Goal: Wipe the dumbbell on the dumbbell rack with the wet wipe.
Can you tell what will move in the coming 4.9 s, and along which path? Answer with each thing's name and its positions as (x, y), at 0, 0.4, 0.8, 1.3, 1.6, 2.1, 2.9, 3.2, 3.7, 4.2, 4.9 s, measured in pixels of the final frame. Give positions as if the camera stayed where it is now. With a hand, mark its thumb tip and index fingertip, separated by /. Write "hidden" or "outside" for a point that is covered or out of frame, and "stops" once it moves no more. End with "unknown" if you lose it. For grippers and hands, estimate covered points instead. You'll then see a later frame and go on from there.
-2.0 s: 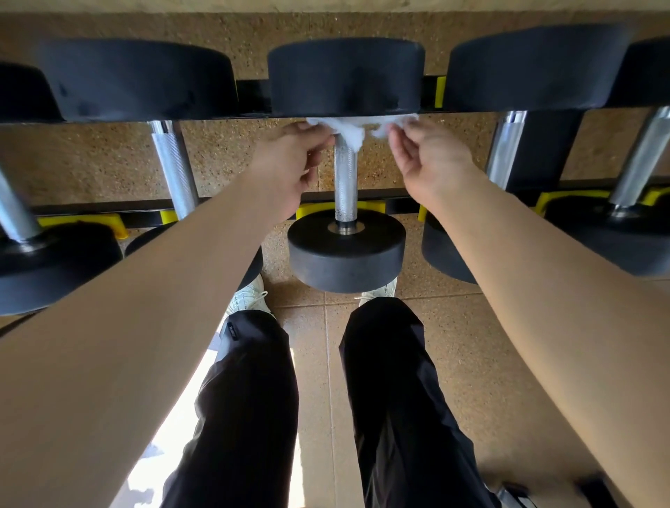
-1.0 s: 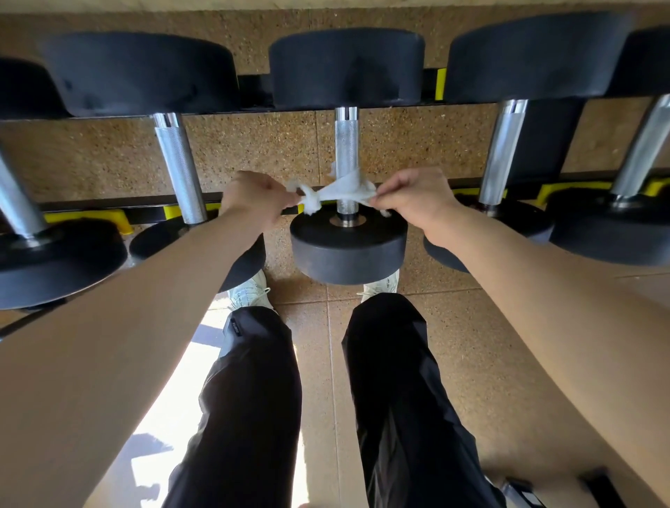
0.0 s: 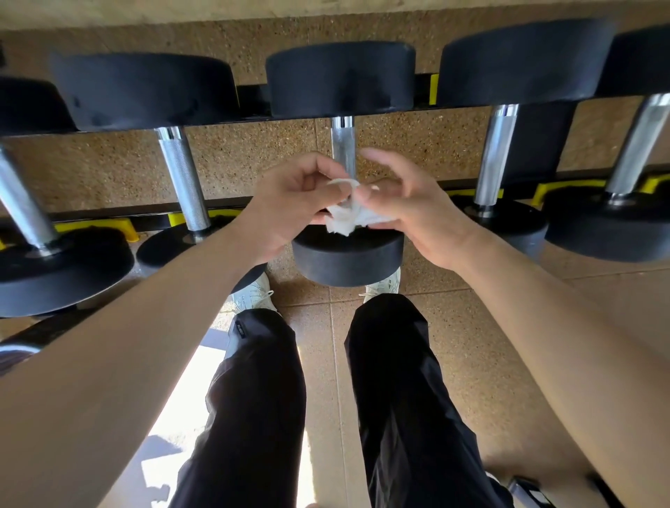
white wet wipe: (349, 209) (361, 214) (424, 163) (357, 157) (316, 149) (325, 127) (328, 159) (366, 177) (360, 211) (331, 203) (365, 138)
left hand: (347, 190)/(346, 183) (340, 205)/(344, 195) (325, 171)/(326, 170) (332, 179)/(336, 169) (295, 144)/(286, 165) (296, 127)/(291, 133) (295, 165)/(305, 170) (319, 179)/(322, 190) (320, 218)/(315, 230) (314, 202)/(302, 215) (316, 147)/(321, 150)
right hand: (352, 197)/(353, 167) (386, 218)/(385, 208) (437, 169)/(438, 152) (360, 172)/(356, 150) (358, 148)/(354, 141) (356, 127)/(357, 132) (367, 166)/(365, 159) (389, 183)/(391, 178) (382, 212)/(382, 210) (369, 210)/(372, 206) (386, 140)/(390, 131)

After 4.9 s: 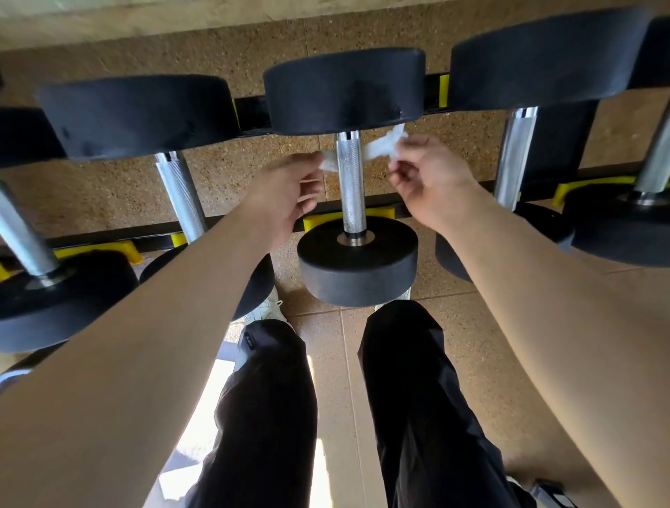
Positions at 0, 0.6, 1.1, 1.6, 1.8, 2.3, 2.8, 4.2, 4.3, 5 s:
white wet wipe: (372, 149) (327, 152) (337, 204) (371, 227) (370, 228) (299, 265) (191, 266) (189, 210) (203, 194) (192, 194)
left hand: (320, 161)/(325, 164) (296, 173)/(308, 176) (317, 229)/(314, 238) (323, 234)/(325, 239) (337, 243)/(333, 249) (273, 281)/(252, 290) (189, 287)/(146, 228) (190, 217)/(178, 215) (177, 217)/(180, 208) (163, 263)/(166, 250)
right hand: (395, 150)/(399, 140) (366, 156)/(368, 146) (381, 206)/(380, 202) (403, 233)/(396, 231) (394, 232)/(390, 231) (328, 280)/(311, 232) (210, 261)/(209, 250) (182, 233)/(183, 212) (210, 199)/(203, 186) (191, 207)/(192, 217)

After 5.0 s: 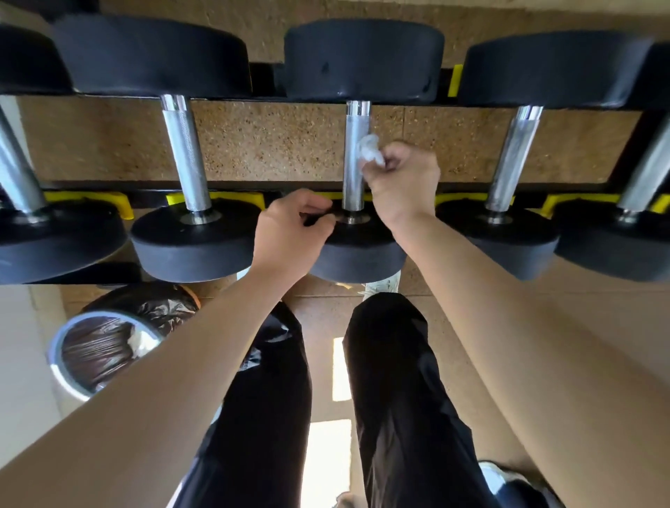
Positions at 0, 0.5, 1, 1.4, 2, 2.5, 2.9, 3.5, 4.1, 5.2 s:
white wet wipe: (371, 151) (354, 209) (362, 214) (363, 214) (342, 212) (366, 179) (359, 193) (350, 201) (359, 216) (380, 124)
left hand: (327, 215)/(330, 203) (343, 218)/(345, 198) (352, 218)/(357, 208) (333, 213)/(332, 211) (316, 200)/(310, 202) (353, 196)/(356, 190) (335, 186)/(324, 182) (330, 186)/(332, 190) (330, 214)/(319, 219) (327, 122)/(333, 142)
right hand: (363, 163)/(365, 173) (364, 214)/(359, 190) (376, 219)/(367, 208) (390, 214)/(383, 209) (366, 212)/(367, 211) (378, 169)/(370, 168) (378, 192)/(364, 193) (359, 212)/(354, 184) (388, 217)/(390, 215) (423, 108)/(418, 121)

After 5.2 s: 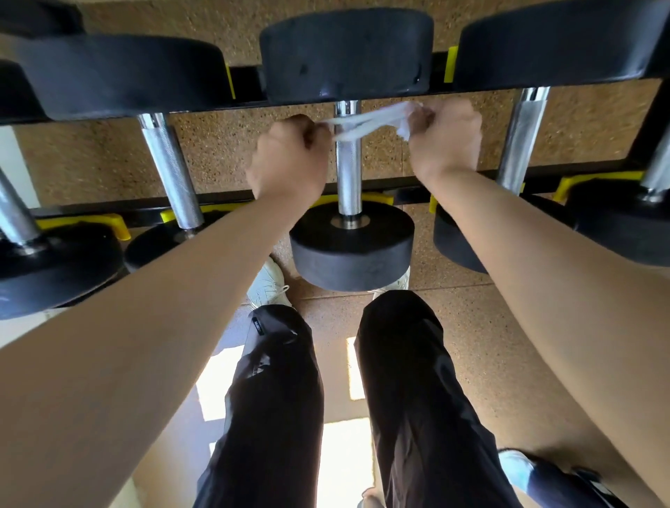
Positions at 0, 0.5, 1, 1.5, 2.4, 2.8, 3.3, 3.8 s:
white wet wipe: (372, 120) (355, 118) (349, 174) (349, 216) (383, 138) (326, 118) (374, 116) (325, 148)
left hand: (315, 124)/(324, 144) (310, 119)/(318, 137) (306, 173)/(297, 188) (311, 207)/(305, 209) (328, 138)/(331, 151) (302, 115)/(302, 116) (314, 120)/(318, 117) (292, 154)/(299, 157)
right hand: (417, 99)/(414, 113) (388, 101)/(385, 127) (381, 167)/(385, 185) (377, 207)/(389, 207) (379, 124)/(383, 124) (356, 115)/(355, 111) (392, 108)/(388, 112) (372, 141)/(374, 130)

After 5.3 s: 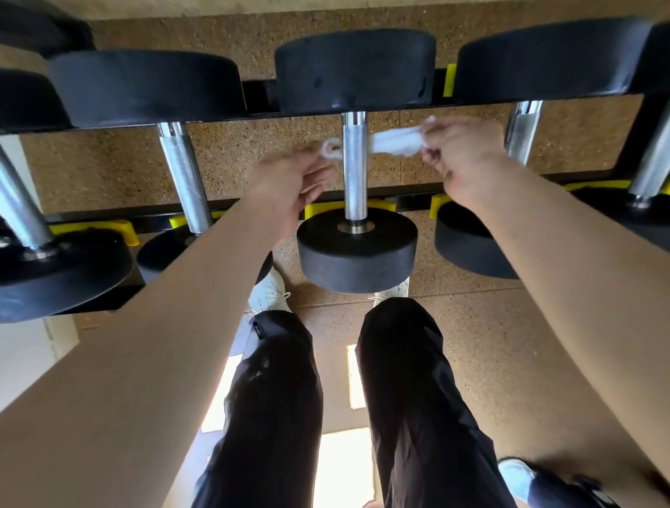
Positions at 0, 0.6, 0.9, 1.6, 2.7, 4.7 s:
white wet wipe: (387, 141) (337, 132) (272, 169) (178, 205) (176, 172) (204, 222)
left hand: (320, 150)/(324, 149) (312, 129)/(319, 136) (256, 161)/(243, 178) (175, 221)/(173, 222) (180, 186)/(182, 175) (160, 218)/(156, 209)
right hand: (420, 135)/(420, 124) (383, 141)/(382, 135) (342, 182)/(347, 136) (186, 200)/(190, 201) (189, 255)/(204, 254) (230, 223)/(232, 223)

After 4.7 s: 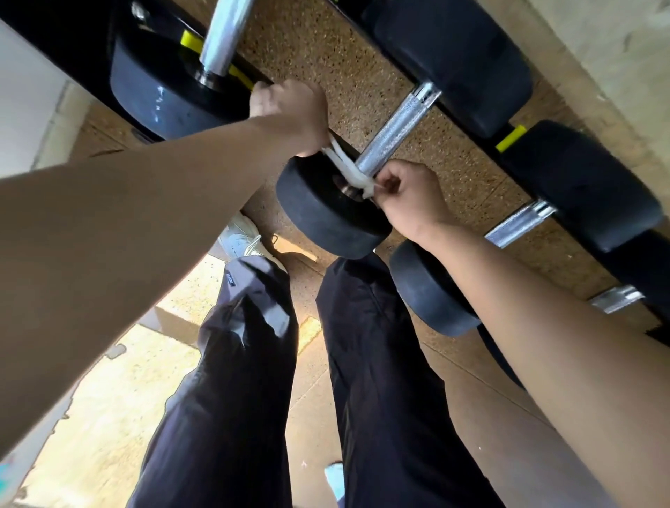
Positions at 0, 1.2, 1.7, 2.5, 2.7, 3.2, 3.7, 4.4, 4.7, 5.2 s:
white wet wipe: (350, 170) (398, 75) (387, 136) (376, 185) (423, 174) (428, 123) (394, 80) (447, 129) (414, 137) (379, 192)
left hand: (314, 132)/(313, 118) (347, 37)/(327, 34) (340, 119)/(354, 118) (338, 156)/(339, 153) (370, 159)/(356, 155) (394, 103)/(396, 117) (380, 56)/(369, 69) (412, 94)/(405, 96) (359, 103)/(355, 118) (346, 142)/(341, 160)
right hand: (374, 192)/(376, 193) (422, 113)/(421, 114) (413, 165)/(414, 155) (401, 198)/(402, 194) (454, 185)/(450, 180) (425, 127)/(424, 115) (428, 110)/(419, 111) (462, 155)/(455, 152) (412, 156)/(411, 153) (391, 209)/(392, 200)

